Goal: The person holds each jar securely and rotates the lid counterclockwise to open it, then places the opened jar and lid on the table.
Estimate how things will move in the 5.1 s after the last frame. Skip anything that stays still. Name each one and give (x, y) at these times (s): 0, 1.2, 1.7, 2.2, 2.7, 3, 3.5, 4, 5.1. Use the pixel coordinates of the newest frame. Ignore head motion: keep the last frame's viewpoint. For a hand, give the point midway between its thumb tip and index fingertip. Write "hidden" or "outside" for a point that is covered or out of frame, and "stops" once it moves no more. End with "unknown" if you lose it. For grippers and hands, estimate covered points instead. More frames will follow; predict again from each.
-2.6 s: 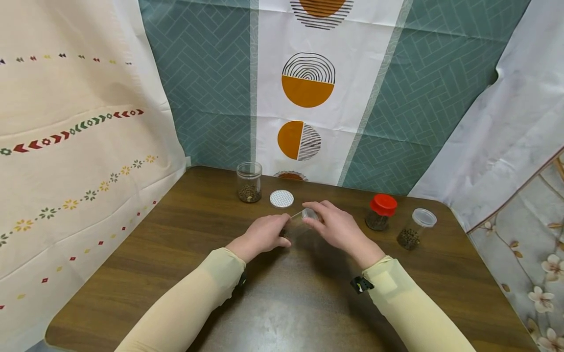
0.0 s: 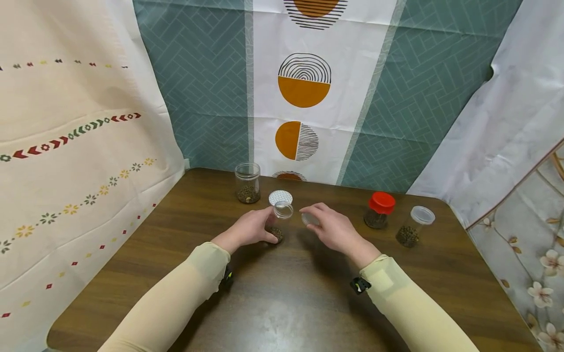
slim clear jar with seeds: (279, 222) (257, 211) (250, 207) (245, 204) stops
small translucent lid: (308, 219) (291, 220) (280, 219) (272, 220) stops
left hand: (276, 230) (257, 222) (251, 217) (245, 215) (245, 215) (245, 214) (243, 214) (240, 199) (264, 200)
right hand: (301, 220) (287, 222) (277, 222) (269, 222) (268, 225) (267, 226) (267, 226) (271, 221) (295, 228)

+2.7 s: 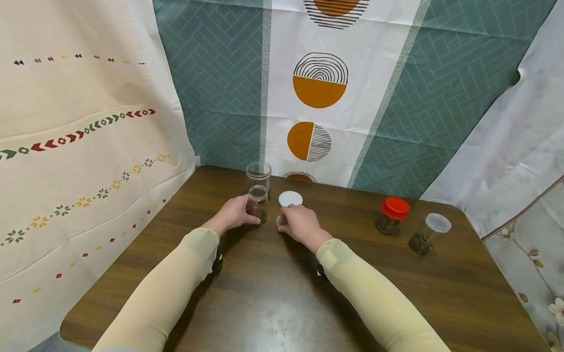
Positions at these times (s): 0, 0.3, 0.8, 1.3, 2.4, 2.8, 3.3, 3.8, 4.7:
left hand: (255, 215) (255, 214) (253, 214) (251, 198) (276, 200) (290, 211) (298, 219) (304, 225) unknown
right hand: (278, 226) (277, 227) (278, 226) (282, 223) (306, 230) (315, 233) (326, 236) (342, 238) (373, 229)

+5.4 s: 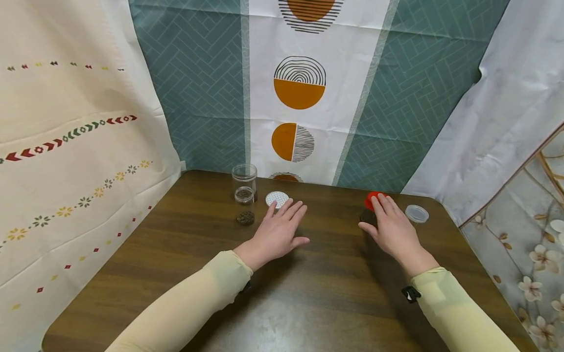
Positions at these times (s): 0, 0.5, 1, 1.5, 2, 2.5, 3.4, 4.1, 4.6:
short clear jar with dark contents: (368, 217) (368, 217) (368, 217) (366, 215) (356, 217) (346, 220) (335, 226) (327, 235) (324, 240)
red screw lid: (374, 199) (374, 199) (374, 199) (371, 200) (360, 202) (349, 204) (338, 210) (331, 217) (327, 222)
left hand: (305, 223) (312, 222) (316, 224) (313, 225) (305, 224) (301, 225) (298, 225) (299, 227) (301, 230)
right hand: (365, 212) (368, 210) (368, 211) (365, 211) (356, 213) (345, 217) (334, 224) (329, 232) (326, 237)

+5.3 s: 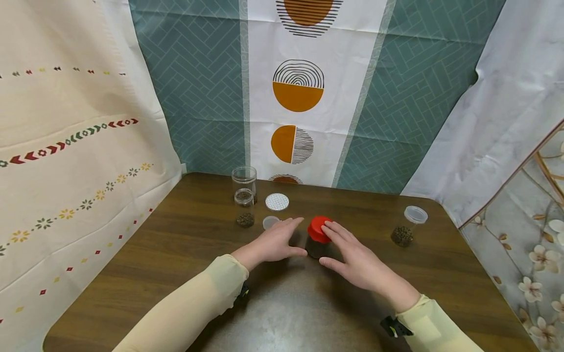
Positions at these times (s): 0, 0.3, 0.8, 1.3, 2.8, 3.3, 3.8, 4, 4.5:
short clear jar with dark contents: (316, 247) (314, 249) (314, 249) (312, 245) (303, 241) (297, 241) stops
red screw lid: (320, 228) (317, 231) (317, 232) (319, 231) (314, 232) stops
left hand: (303, 235) (305, 238) (309, 241) (313, 244) (304, 244) (298, 245) stops
right hand: (319, 243) (316, 246) (318, 246) (320, 246) (314, 247) (311, 238) (308, 228) stops

